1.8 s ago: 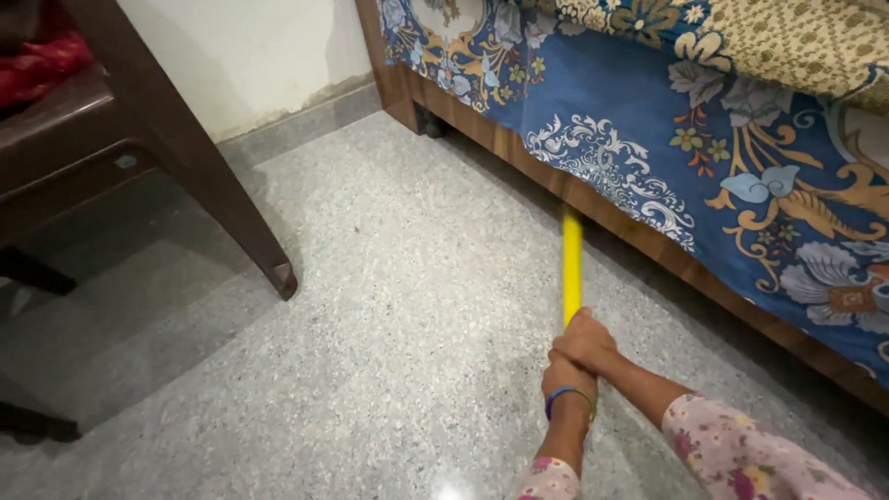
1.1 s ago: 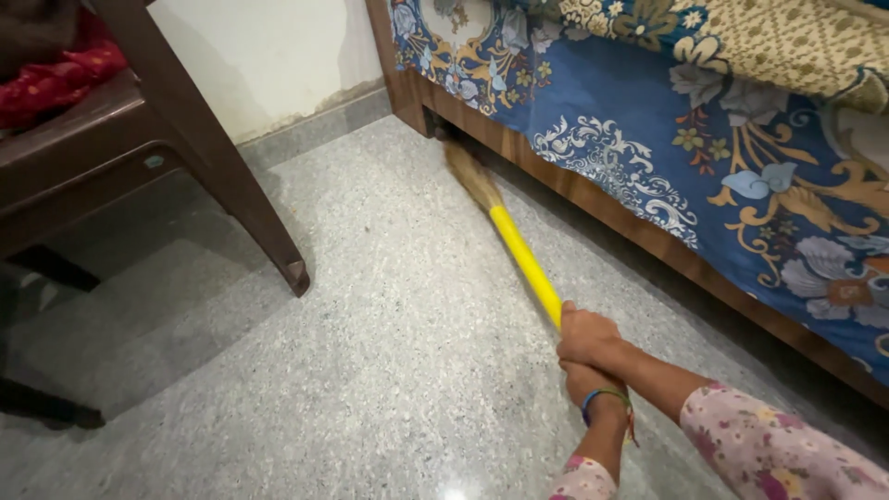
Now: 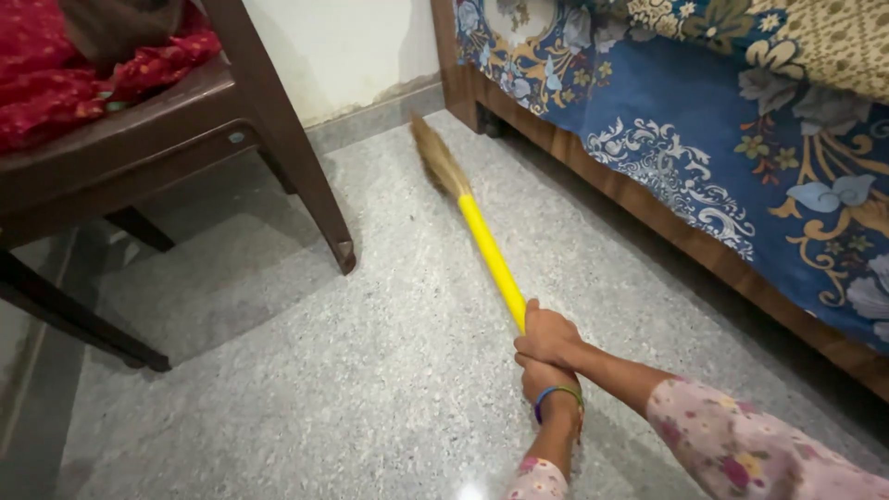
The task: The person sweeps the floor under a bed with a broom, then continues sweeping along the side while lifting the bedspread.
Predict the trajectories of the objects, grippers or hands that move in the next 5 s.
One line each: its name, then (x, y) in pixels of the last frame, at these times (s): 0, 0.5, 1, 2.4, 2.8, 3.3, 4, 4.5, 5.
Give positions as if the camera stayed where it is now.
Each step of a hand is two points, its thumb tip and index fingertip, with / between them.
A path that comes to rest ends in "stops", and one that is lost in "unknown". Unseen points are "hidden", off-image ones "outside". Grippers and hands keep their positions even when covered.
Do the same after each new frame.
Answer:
grass broom with yellow handle: (486, 243) (502, 253) (494, 261) (671, 299) (580, 268) (625, 257) (641, 242) (672, 223) (698, 245)
left hand: (533, 335)/(545, 353) (545, 339)/(553, 359) (538, 352)/(534, 365) (651, 392)/(622, 386) (607, 384)/(582, 383) (592, 364)/(569, 359) (653, 337)/(620, 329) (700, 295)/(681, 302) (659, 294)/(655, 298)
right hand: (525, 342)/(537, 311) (532, 342)/(546, 315) (513, 351)/(528, 322) (623, 370)/(661, 357) (577, 368)/(602, 347) (578, 341)/(610, 328) (607, 322)/(627, 316) (656, 288)/(665, 300) (698, 299)/(703, 319)

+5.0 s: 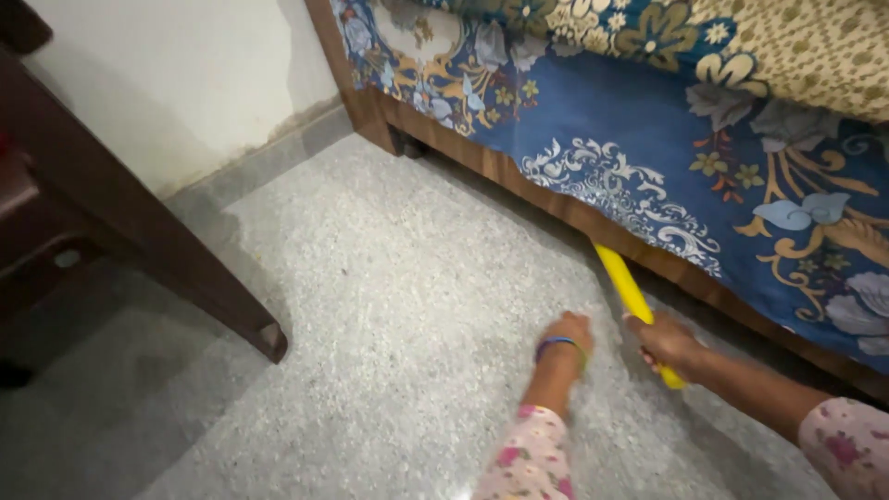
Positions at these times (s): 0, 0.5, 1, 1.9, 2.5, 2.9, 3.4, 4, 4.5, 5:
grass broom with yellow handle: (613, 264) (537, 246) (481, 255) (521, 278) (492, 241) (521, 240) (486, 238) (451, 245) (488, 250) (425, 299)
left hand: (584, 327)/(582, 327) (491, 294)/(471, 276) (444, 329)/(436, 291) (455, 346)/(443, 309) (450, 343)/(436, 309) (432, 348)/(419, 315) (424, 337)/(410, 304) (413, 334)/(396, 302) (409, 330)/(395, 295) (391, 332)/(385, 294)
right hand: (623, 322)/(633, 341) (575, 346)/(578, 339) (526, 351)/(529, 339) (528, 373)/(535, 361) (524, 339)/(529, 328) (515, 295)/(519, 295) (500, 319)/(505, 305) (497, 321)/(506, 309) (518, 344)/(524, 332) (481, 407)/(487, 369)

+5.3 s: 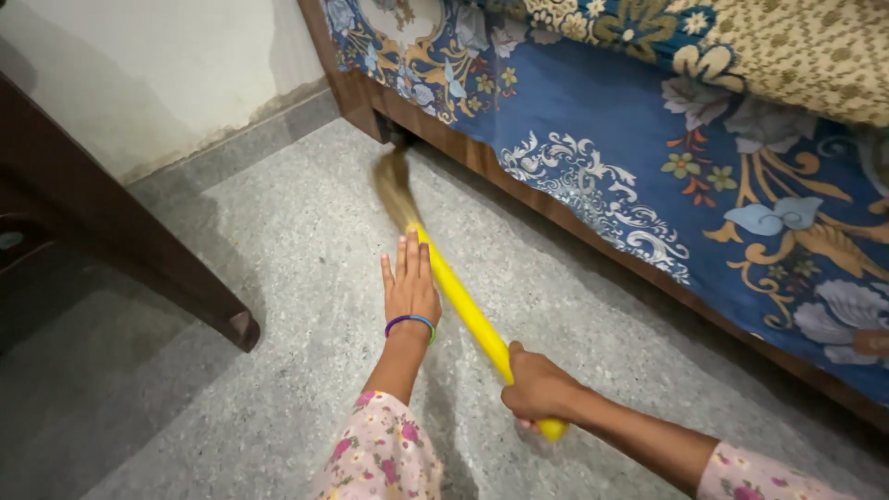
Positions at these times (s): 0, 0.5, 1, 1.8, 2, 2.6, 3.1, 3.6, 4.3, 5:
grass broom with yellow handle: (447, 282) (475, 242) (433, 223) (341, 245) (389, 228) (418, 236) (471, 248) (499, 256) (495, 285) (500, 292)
left hand: (425, 284)/(422, 243) (403, 280)/(401, 236) (364, 297)/(358, 249) (332, 312)/(323, 267) (349, 308)/(344, 265) (372, 309)/(375, 265) (388, 302)/(393, 260) (407, 295)/(415, 250) (412, 296)/(420, 252) (408, 303)/(414, 261)
right hand: (520, 388)/(515, 360) (524, 342)/(530, 321) (482, 311)/(488, 291) (431, 311)/(426, 289) (450, 315)/(450, 292) (488, 345)/(488, 320) (531, 362)/(531, 339) (565, 372)/(566, 345) (559, 396)/(562, 366) (560, 410)/(563, 380)

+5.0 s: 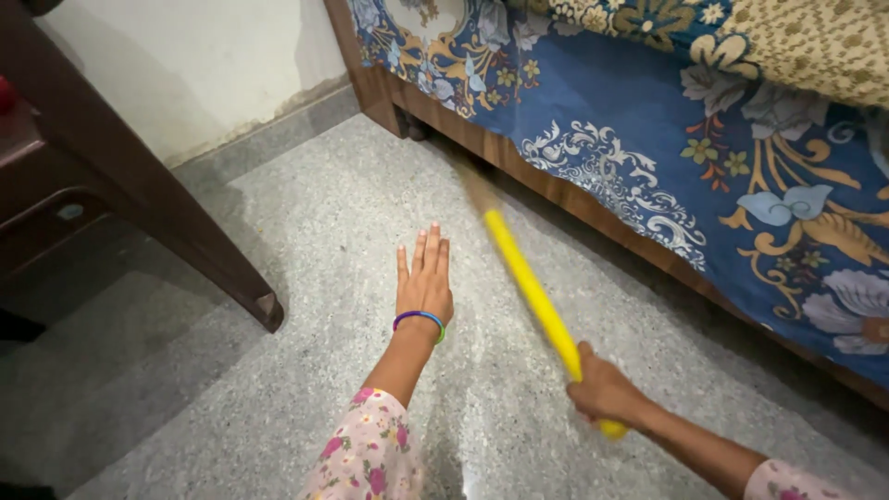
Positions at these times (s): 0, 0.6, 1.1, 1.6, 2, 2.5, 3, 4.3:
grass broom with yellow handle: (522, 271) (566, 254) (530, 213) (496, 192) (477, 197) (477, 187) (476, 163) (446, 152)
left hand: (434, 279)/(440, 238) (444, 272)/(451, 231) (419, 272)/(419, 227) (416, 270)/(412, 226) (439, 266)/(436, 223) (439, 238)/(429, 194) (432, 222)/(407, 195) (487, 202)/(495, 223)
right hand: (580, 384)/(583, 357) (580, 369)/(589, 356) (546, 302)/(559, 300) (521, 274)/(530, 273) (508, 280)/(516, 272) (492, 272)/(501, 266) (492, 229)/(507, 230) (479, 209)/(478, 222)

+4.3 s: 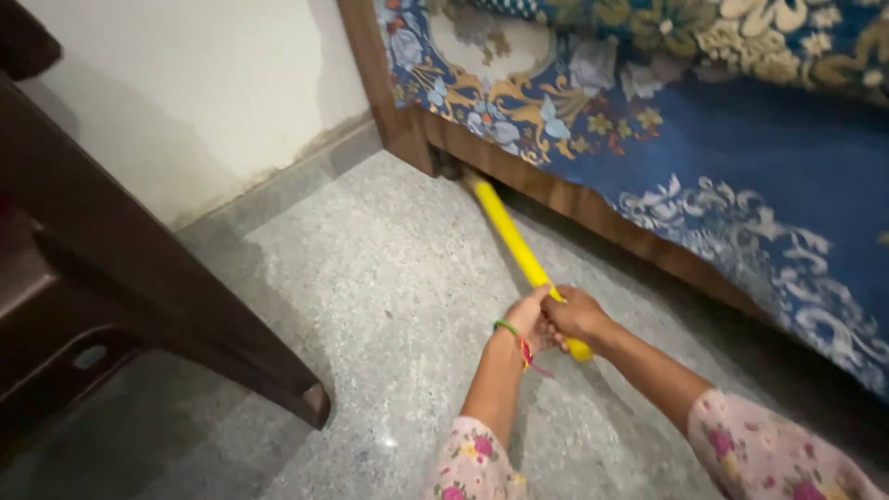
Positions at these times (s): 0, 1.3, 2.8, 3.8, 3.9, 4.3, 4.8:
grass broom with yellow handle: (503, 225) (490, 206) (510, 225) (502, 222) (477, 212) (591, 269) (488, 209)
left hand: (549, 281)/(559, 305) (494, 250)/(478, 268) (521, 277)/(522, 290) (516, 269)/(513, 290) (503, 266)/(502, 287) (592, 295)/(584, 319) (509, 259)/(508, 279)
right hand: (546, 293)/(545, 308) (502, 256)/(499, 271) (499, 270)/(495, 280) (503, 274)/(501, 272) (496, 273)/(491, 272) (576, 315)/(570, 313) (500, 262)/(490, 268)

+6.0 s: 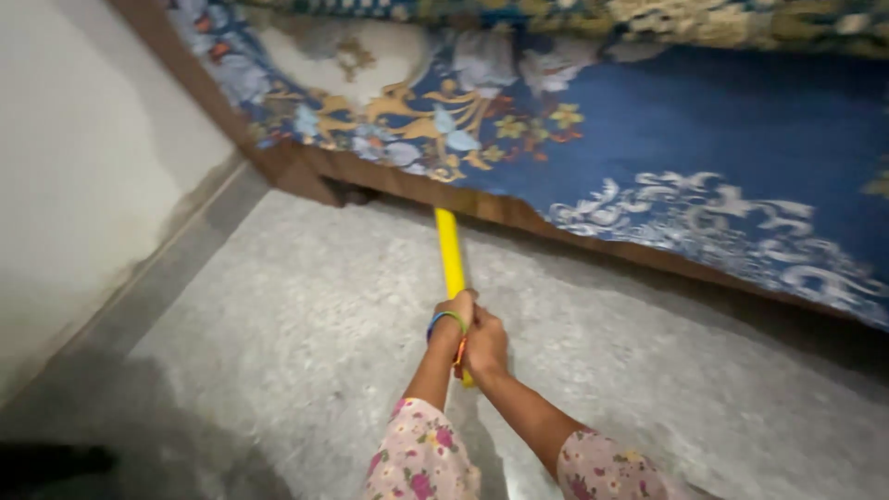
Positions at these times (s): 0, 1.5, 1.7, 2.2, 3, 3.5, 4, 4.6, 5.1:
grass broom with yellow handle: (449, 240) (481, 262) (621, 283) (566, 261) (556, 264) (440, 246) (481, 248) stops
left hand: (476, 294)/(471, 314) (511, 316)/(507, 334) (628, 325)/(617, 338) (562, 310)/(553, 326) (569, 304)/(558, 322) (492, 308)/(493, 327) (503, 295)/(493, 313) (507, 290)/(499, 303) (499, 284)/(490, 302)
right hand: (471, 307)/(461, 310) (514, 329)/(503, 340) (624, 336)/(607, 350) (557, 321)/(551, 319) (562, 321)/(553, 321) (497, 323)/(484, 337) (505, 313)/(496, 314) (510, 308)/(497, 316) (497, 298)/(489, 301)

